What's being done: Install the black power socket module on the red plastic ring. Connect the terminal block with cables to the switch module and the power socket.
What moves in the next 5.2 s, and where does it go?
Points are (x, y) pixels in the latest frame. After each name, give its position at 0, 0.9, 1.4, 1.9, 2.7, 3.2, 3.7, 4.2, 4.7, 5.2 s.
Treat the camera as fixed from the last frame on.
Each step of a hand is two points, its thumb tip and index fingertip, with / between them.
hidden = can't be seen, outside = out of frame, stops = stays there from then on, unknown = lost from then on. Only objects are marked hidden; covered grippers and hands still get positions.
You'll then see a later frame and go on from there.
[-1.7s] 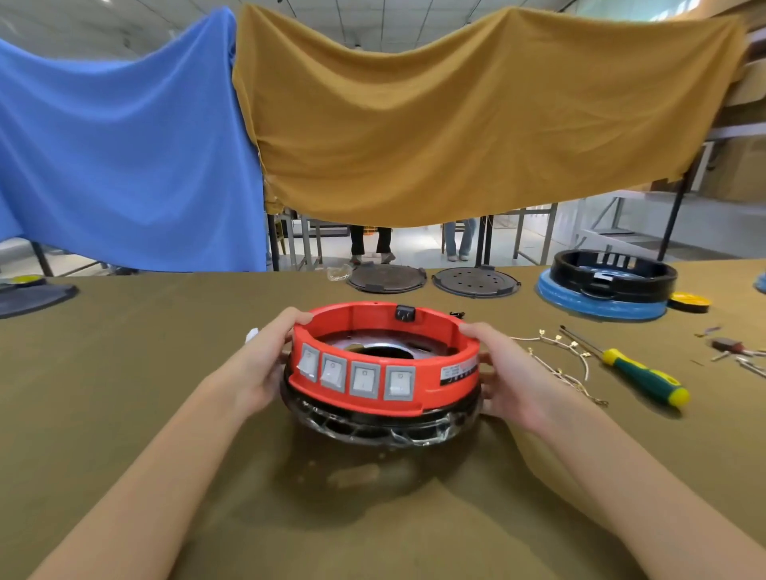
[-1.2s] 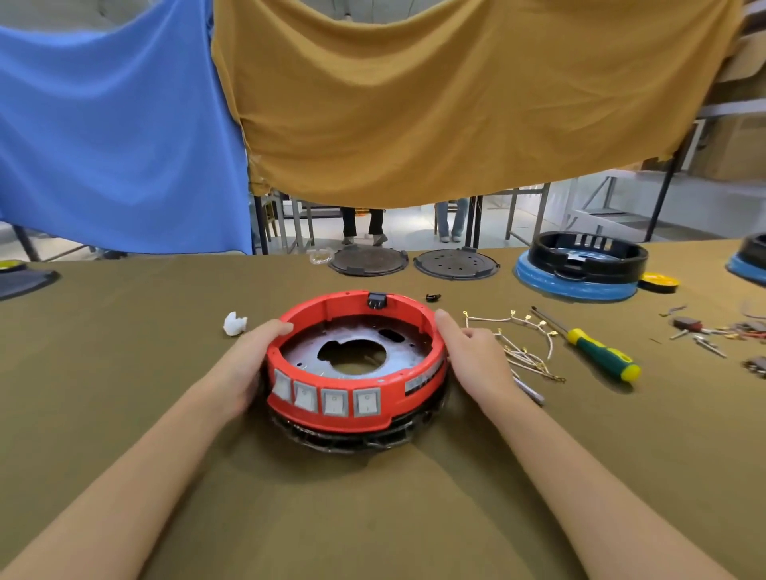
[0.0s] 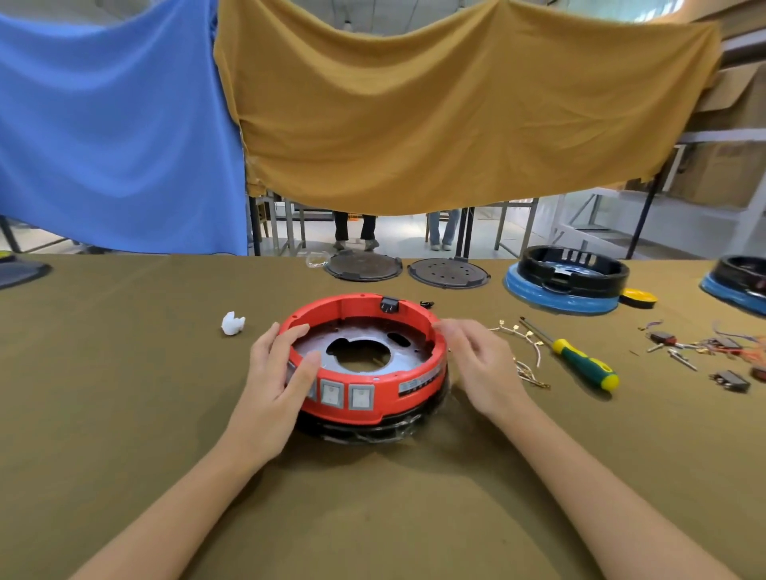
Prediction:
white cable harness with brass terminals: (517, 332) (474, 316) (479, 317) (479, 319) (476, 286) (455, 244) (423, 250) (381, 250) (352, 255) (363, 247)
left hand: (313, 355)/(314, 322) (453, 354)/(449, 323) (461, 370)/(445, 354) (470, 368)/(451, 352) (473, 364)/(454, 354) (456, 284)/(417, 279) (410, 273)/(428, 273) (357, 250)/(366, 269) (353, 279)/(359, 261) (370, 270)/(366, 266)
right hand: (449, 320)/(430, 329) (483, 334)/(479, 334) (500, 322)/(495, 317) (507, 312)/(510, 304) (519, 311)/(511, 309) (521, 296)/(519, 289) (477, 313)/(473, 306) (457, 260)/(440, 256) (400, 290)/(398, 283) (361, 235)/(359, 247)

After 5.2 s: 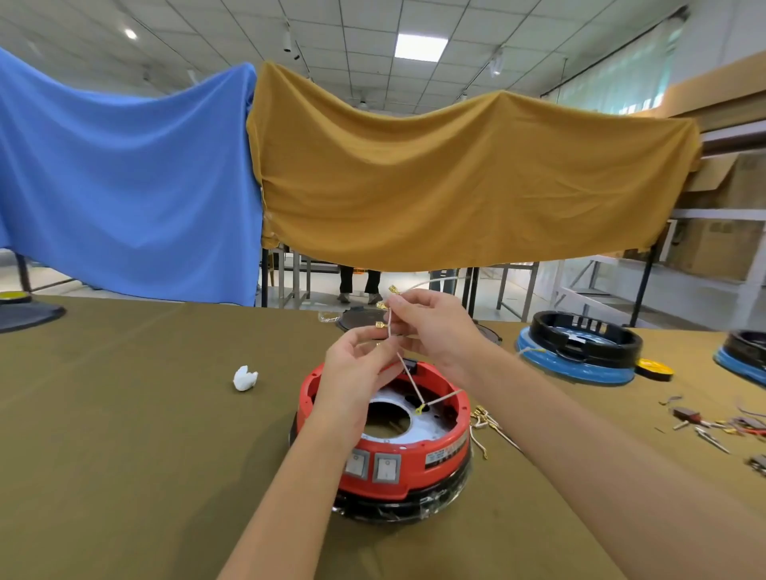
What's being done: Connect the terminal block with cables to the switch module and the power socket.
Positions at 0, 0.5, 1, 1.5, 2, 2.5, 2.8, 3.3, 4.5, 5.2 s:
red plastic ring housing with switches and black base: (385, 437) (379, 434) (404, 475) (409, 478) (409, 478) (408, 483) (395, 497) (393, 489) (390, 495) (390, 495)
white cable harness with brass terminals: (390, 311) (392, 326) (384, 318) (366, 317) (373, 334) (391, 344) (399, 331) (386, 336) (389, 368) (380, 398)
left hand: (395, 333)/(390, 329) (312, 402)/(314, 390) (357, 385)/(368, 376) (353, 348)/(368, 366) (362, 369)/(377, 389) (334, 412)/(353, 396) (355, 380)/(354, 372) (336, 396)/(344, 384) (360, 374)/(366, 387) (363, 395)/(361, 397)
right hand: (388, 299)/(386, 311) (396, 308)/(393, 312) (392, 301)/(390, 303) (410, 319)/(407, 332) (397, 337)/(395, 324) (419, 335)/(416, 334) (426, 335)/(423, 339) (409, 348)/(404, 353) (416, 370)/(415, 356) (406, 404)/(406, 419)

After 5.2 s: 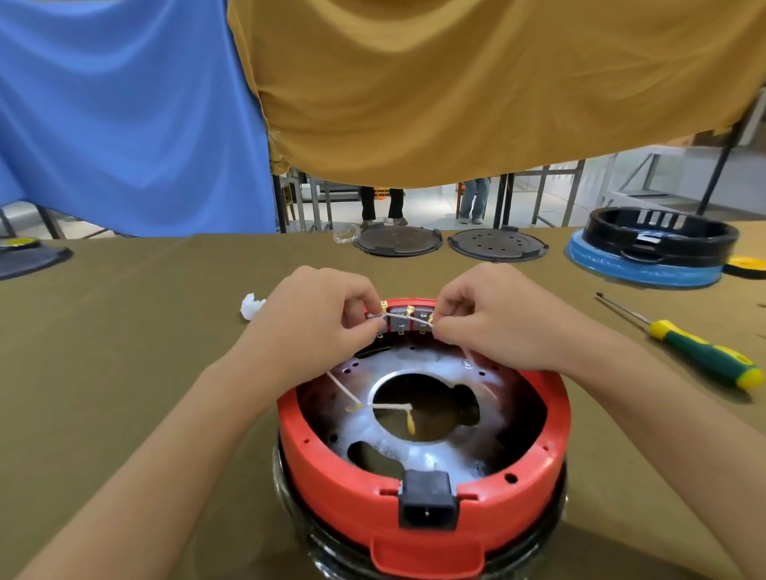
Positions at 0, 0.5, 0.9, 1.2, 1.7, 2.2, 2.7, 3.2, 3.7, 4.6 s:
white cable harness with brass terminals: (403, 317) (410, 317) (401, 332) (408, 340) (404, 348) (402, 349) (396, 342) (390, 347) (392, 343) (387, 349)
left hand: (381, 315)/(380, 318) (382, 326)/(379, 338) (388, 335)/(384, 345) (391, 342)/(393, 346) (393, 349)/(377, 358) (397, 352)/(364, 361) (387, 349)/(351, 356) (381, 351)/(364, 361) (387, 350)/(372, 359) (378, 355)/(360, 365)
right hand: (436, 322)/(437, 341) (423, 314)/(410, 293) (411, 324)/(394, 327) (404, 343)/(401, 339) (406, 349)/(390, 335) (406, 347)/(382, 338) (394, 338)/(366, 335) (395, 344)/(370, 336) (392, 341)/(371, 339) (389, 343)/(372, 347)

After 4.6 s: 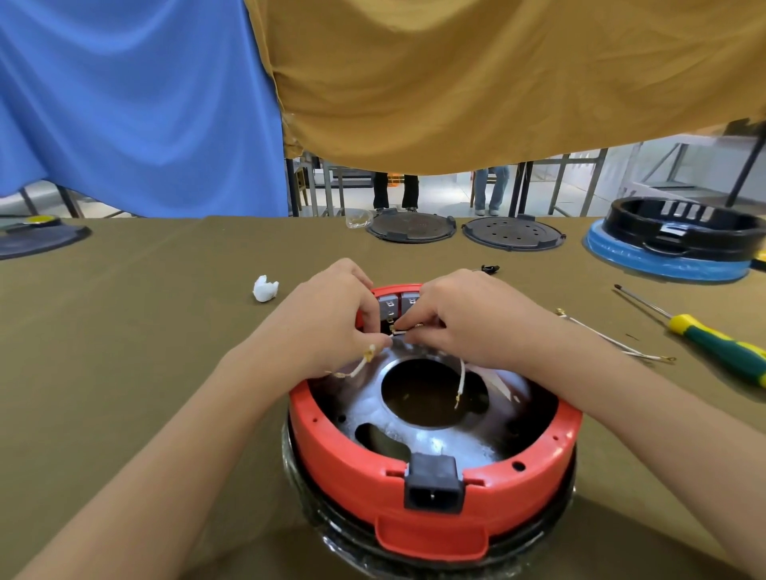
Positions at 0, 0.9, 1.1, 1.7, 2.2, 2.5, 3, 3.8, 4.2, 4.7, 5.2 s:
red plastic ring housing with switches and black base: (433, 421) (434, 420) (433, 420) (432, 420) (434, 420) (433, 420) (434, 438) stops
left hand: (389, 339)/(371, 348) (389, 333)/(369, 342) (389, 333)/(370, 341) (402, 326)/(367, 320) (400, 312)/(365, 313) (401, 322)/(371, 315) (400, 341)/(396, 324) (397, 339)/(390, 344) (396, 343)/(389, 347) stops
right hand: (400, 327)/(384, 331) (405, 320)/(380, 323) (403, 319)/(380, 324) (408, 322)/(421, 323) (415, 321)/(415, 326) (417, 323)/(414, 320) (413, 344)/(421, 330) (408, 334)/(410, 345) (408, 336)/(399, 344) (411, 339)/(413, 352) (413, 336)/(407, 344)

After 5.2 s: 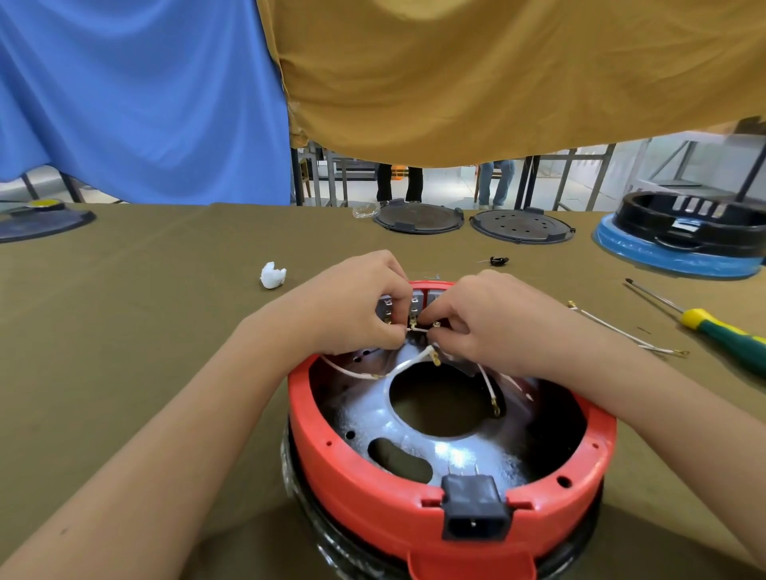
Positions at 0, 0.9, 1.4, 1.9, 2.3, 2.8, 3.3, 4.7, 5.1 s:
left hand: (403, 330)/(401, 333) (419, 320)/(425, 282) (416, 322)/(427, 281) (405, 331)/(424, 293) (412, 335)/(423, 332) (411, 334)/(424, 335) (411, 336)/(419, 336) (421, 332)/(428, 295) (423, 330)/(423, 296)
right hand: (425, 323)/(418, 333) (424, 323)/(437, 319) (428, 323)/(437, 324) (432, 333)/(433, 336) (422, 339)/(437, 336) (426, 338)/(431, 338) (429, 339)/(424, 333) (422, 333)/(428, 295) (421, 327)/(435, 298)

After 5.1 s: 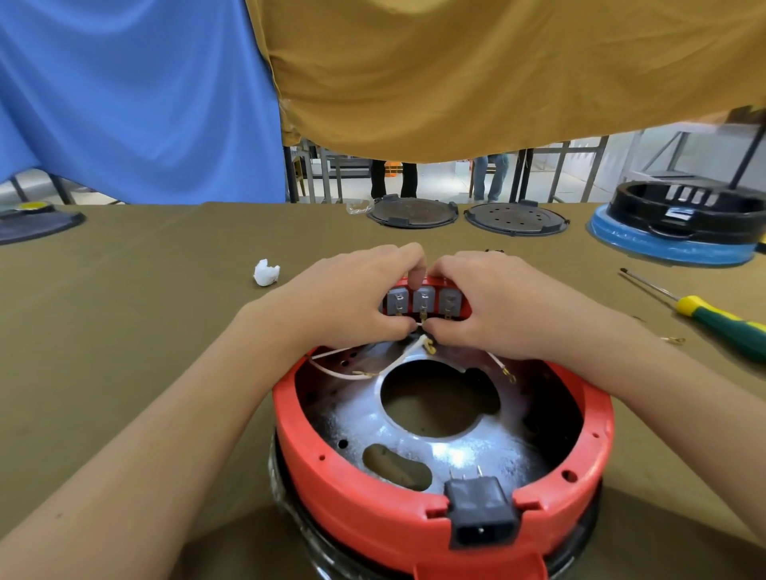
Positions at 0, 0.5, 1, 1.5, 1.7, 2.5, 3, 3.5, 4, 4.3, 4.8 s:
red plastic ring housing with switches and black base: (442, 426) (441, 427) (414, 413) (417, 413) (415, 413) (414, 412) (416, 413) stops
white cable harness with brass terminals: (419, 325) (418, 324) (402, 315) (407, 316) stops
left hand: (418, 323)/(417, 289) (418, 324)/(414, 289) (383, 313)/(374, 284) (402, 320)/(403, 323) (401, 320)/(400, 326) (400, 319)/(406, 325) (402, 320)/(411, 326) (404, 323)/(409, 326) (403, 321)/(409, 325) (402, 322)/(410, 325) (402, 320)/(406, 314)
right hand: (416, 320)/(429, 291) (416, 322)/(427, 289) (420, 327)/(432, 311) (418, 321)/(412, 322) (413, 324)/(411, 323) (412, 321)/(414, 323) (412, 319)/(411, 320) (421, 332)/(410, 319) (421, 326)/(407, 317) (422, 321)/(408, 318) (427, 317)/(424, 315)

